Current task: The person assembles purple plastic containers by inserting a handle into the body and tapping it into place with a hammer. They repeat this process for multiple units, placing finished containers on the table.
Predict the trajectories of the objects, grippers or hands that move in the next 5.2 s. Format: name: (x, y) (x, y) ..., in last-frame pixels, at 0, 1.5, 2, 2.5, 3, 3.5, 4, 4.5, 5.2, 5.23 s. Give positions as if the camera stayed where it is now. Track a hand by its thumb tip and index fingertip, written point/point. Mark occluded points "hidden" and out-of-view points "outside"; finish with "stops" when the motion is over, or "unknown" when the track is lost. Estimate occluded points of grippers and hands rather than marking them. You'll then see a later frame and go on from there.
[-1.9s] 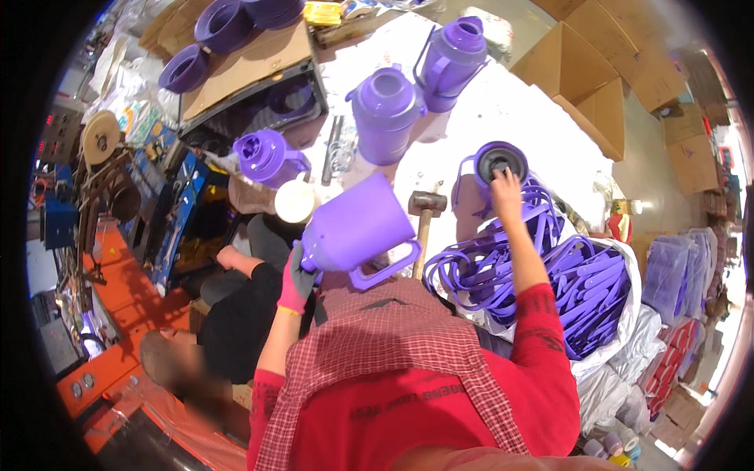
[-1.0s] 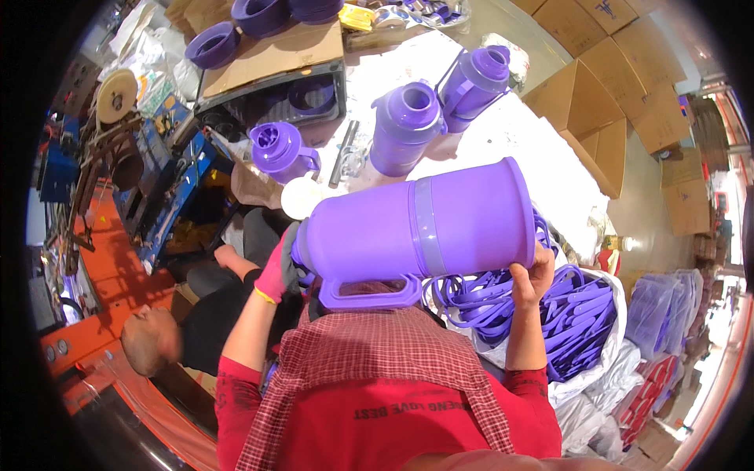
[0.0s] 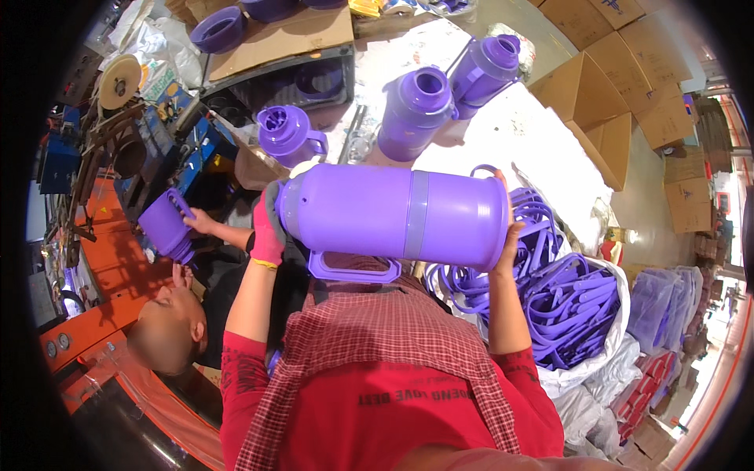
purple jug upper shell with side grip: (348, 210) (324, 210) (316, 196) (276, 231) (386, 242) (374, 265) (384, 259) (364, 236) (341, 269) (341, 273)
purple jug base section: (463, 220) (444, 215) (441, 199) (382, 199) (405, 214) (397, 225) (399, 220) (377, 225) (341, 233) (339, 234)
purple curved carry handle: (482, 167) (482, 167) (482, 167) (491, 172) (524, 144) (402, 176) (394, 174) (392, 171) (380, 174) (378, 175)
left hand: (267, 190)/(282, 182) (238, 190)/(251, 174) (234, 195)/(241, 168) (246, 229)/(216, 181) (384, 289)/(391, 260) (352, 220)/(351, 207) (345, 224)/(353, 210) (377, 214)/(385, 202) (365, 224)/(376, 217) (364, 226)/(375, 216)
right hand: (534, 226)/(514, 183) (490, 236)/(482, 235) (464, 242)/(469, 238) (468, 174)/(482, 177) (536, 205)/(530, 197) (414, 214)/(404, 202) (409, 218)/(407, 204) (437, 216)/(434, 199) (453, 219)/(430, 215) (452, 220)/(429, 216)

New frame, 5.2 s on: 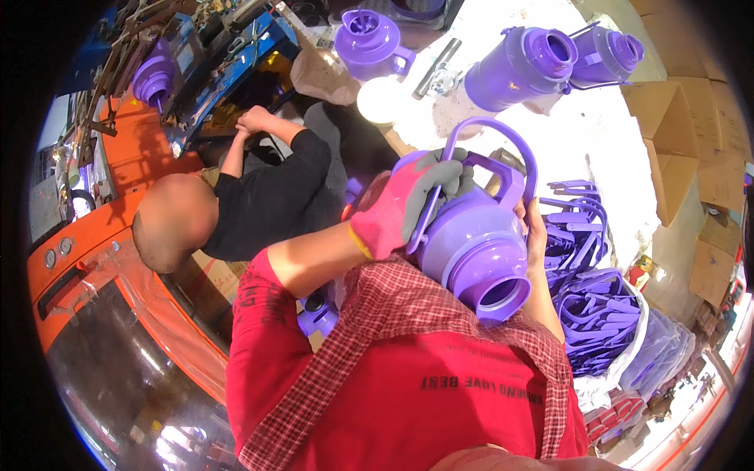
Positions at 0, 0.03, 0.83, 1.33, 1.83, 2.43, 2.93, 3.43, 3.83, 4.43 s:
purple jug upper shell with side grip: (469, 239) (467, 241) (435, 239) (535, 228) (589, 124) stops
purple jug base section: (412, 167) (411, 167) (463, 181) (510, 146) (539, 124) stops
purple curved carry handle: (489, 121) (487, 121) (490, 130) (503, 202) hidden hidden hidden (586, 87) stops
purple jug upper shell with side grip: (370, 45) (370, 45) (370, 45) (370, 45) (370, 45) (376, 38) (346, 3) (375, 172) (418, 157) (447, 135)
dark metal pipe: (437, 68) (437, 68) (437, 68) (437, 68) (437, 68) (437, 68) (437, 68) (437, 68) (433, 54) (512, 143)
left hand: (457, 169)/(465, 164) (455, 171)/(463, 163) (412, 174)/(430, 159) (445, 169)/(463, 154) (389, 170)/(393, 161) (374, 46)/(376, 26) (345, 21)/(329, 12) (375, 203)/(347, 163) (439, 184)/(430, 154) (459, 163)/(439, 115)
right hand: (536, 194)/(511, 179) (535, 195)/(510, 180) (532, 191)/(496, 177) (515, 268)/(569, 201) (582, 135)/(621, 139) (465, 186)/(469, 183) outside (430, 84)/(425, 77) (422, 71)/(415, 66) (567, 162)/(572, 164)

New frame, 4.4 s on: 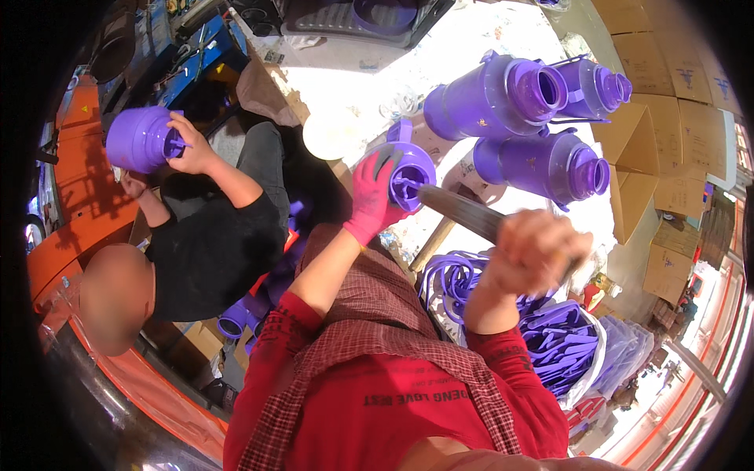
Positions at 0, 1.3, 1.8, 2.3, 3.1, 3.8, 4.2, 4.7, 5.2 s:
purple jug upper shell with side grip: (403, 174) (400, 187) (398, 185) (388, 197) (395, 165) (420, 201) (403, 205) (347, 242) (312, 237)
dark metal pipe: (489, 224) (457, 181) (459, 183) (466, 143) (429, 165) stops
small translucent sealing ring: hidden hidden hidden hidden (418, 104) (444, 246) (424, 242) hidden hidden
left hand: (414, 204)/(395, 152) (412, 208)/(399, 164) (404, 208)/(398, 167) (394, 223)/(388, 178) (405, 197)/(386, 143) (434, 253)/(453, 203) (419, 258)/(428, 208) (374, 289)/(367, 247) (323, 263)/(289, 218)
right hand: (551, 253)/(553, 246) (481, 149)/(492, 161) (478, 150)/(487, 163) (446, 143)/(457, 150) (440, 119)/(430, 109) (443, 263)/(445, 249) (420, 260)/(419, 239) (378, 296)/(370, 287) (372, 188)/(369, 181)

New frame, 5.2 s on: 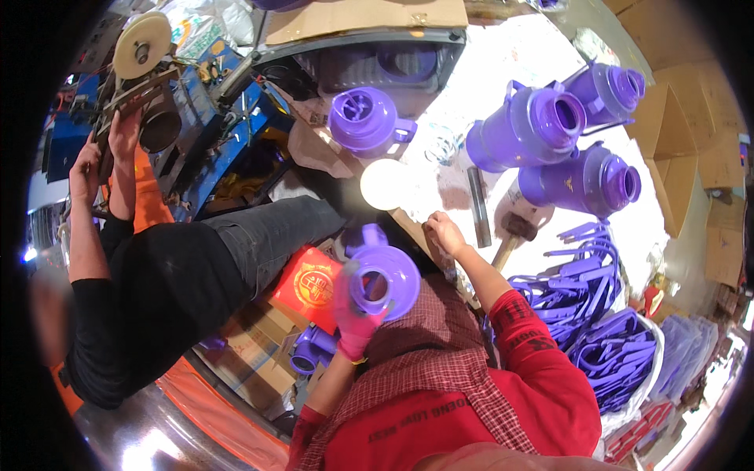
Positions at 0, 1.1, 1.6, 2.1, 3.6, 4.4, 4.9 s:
purple jug upper shell with side grip: (381, 280) (444, 218) (446, 217) (446, 225) (437, 218) stops
wooden-handled mallet: (514, 237) (514, 237) (514, 237) (514, 237) (514, 237) (540, 258) (561, 242)
cream plastic cylinder: (386, 185) (386, 185) (386, 185) (386, 185) (386, 185) (362, 235) (450, 225)
purple collar ring: hidden (411, 64) (418, 63) (448, 232) (439, 226) stops
left hand: (392, 302)/(359, 266) (465, 255)/(451, 215) (461, 253)/(445, 209) (436, 269)/(421, 205) (423, 252)/(399, 205) (369, 262)/(329, 213) (446, 261)/(453, 194)
right hand: (431, 227)/(427, 221) (410, 82)/(414, 81) (400, 73)/(403, 68) (478, 229)/(477, 211) (460, 256)/(481, 209) (519, 265)/(517, 268) (525, 270)/(538, 247)

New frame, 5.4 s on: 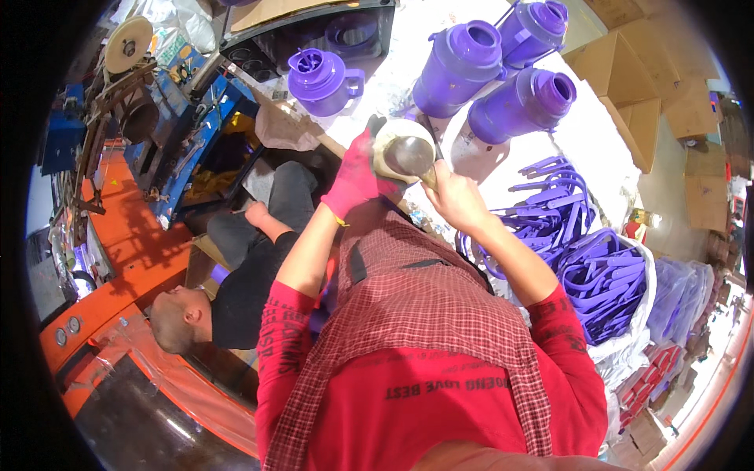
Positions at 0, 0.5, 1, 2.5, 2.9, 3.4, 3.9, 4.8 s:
wooden-handled mallet: (413, 160) (494, 171) (473, 181) stops
cream plastic cylinder: (401, 151) (409, 155) (321, 127) hidden hidden hidden hidden (337, 133)
purple collar ring: (393, 159) (393, 159) (393, 159) (396, 159) (397, 158) (396, 158) (390, 161) (350, 158)
clear plastic bag of purple parts: hidden hidden (504, 332) (463, 339) (472, 338) (483, 334) stops
left hand: (400, 184)/(381, 123) (409, 192)/(417, 129) (316, 129)/(285, 103) (367, 163)/(395, 142) (369, 164)/(399, 140) (361, 162)/(399, 139) (358, 181)/(390, 156) (331, 147)/(343, 141)
right hand: (421, 189)/(434, 167) (470, 184)/(487, 175) (465, 239)/(467, 234) (398, 372)/(394, 369) (429, 376)/(427, 375) (403, 281)/(407, 281) (379, 271)/(382, 271) (580, 263)/(569, 253)

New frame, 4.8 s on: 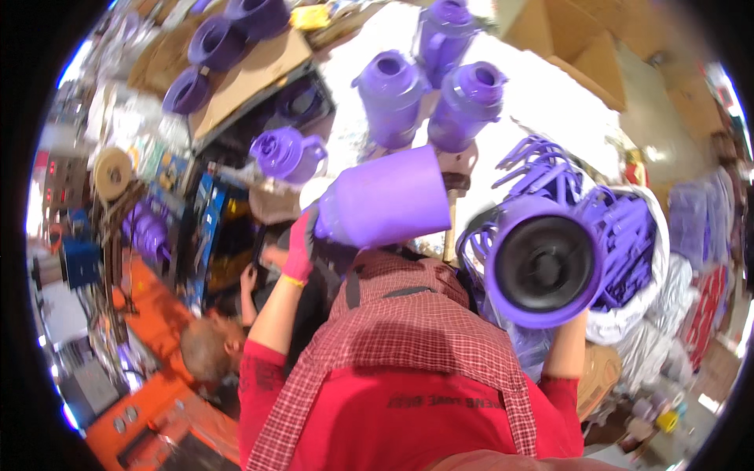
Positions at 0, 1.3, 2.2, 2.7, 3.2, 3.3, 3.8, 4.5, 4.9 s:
purple jug upper shell with side grip: (383, 198) (386, 220) (382, 191) (377, 202) (359, 204) (352, 210) (362, 239) (386, 260) (395, 263)
purple collar ring: (331, 215) (336, 242) (321, 216) (325, 228) (300, 228) (289, 232) (352, 245) (383, 275) (395, 275)
purple jug base section: (542, 261) (502, 172) (512, 159) (494, 176) (484, 165) (470, 173) (415, 213) (402, 217) (395, 210)
purple curved carry handle: hidden hidden hidden hidden hidden hidden (461, 247) (369, 170) (356, 170)
left hand: (310, 213)/(319, 204) (319, 237)/(331, 227) (293, 217)/(308, 201) (311, 216)/(327, 212) (270, 229)/(276, 209) (264, 232)/(270, 212) (379, 264)/(387, 244) (345, 222)/(347, 213) (350, 233)/(346, 216)
right hand: (577, 233)/(564, 227) (546, 202)/(554, 202) (552, 202)/(559, 203) (543, 222)/(549, 217) (520, 193)/(522, 196) (516, 191)/(517, 192) (487, 226)/(488, 224) (389, 186)/(383, 173) (392, 191)/(379, 191)

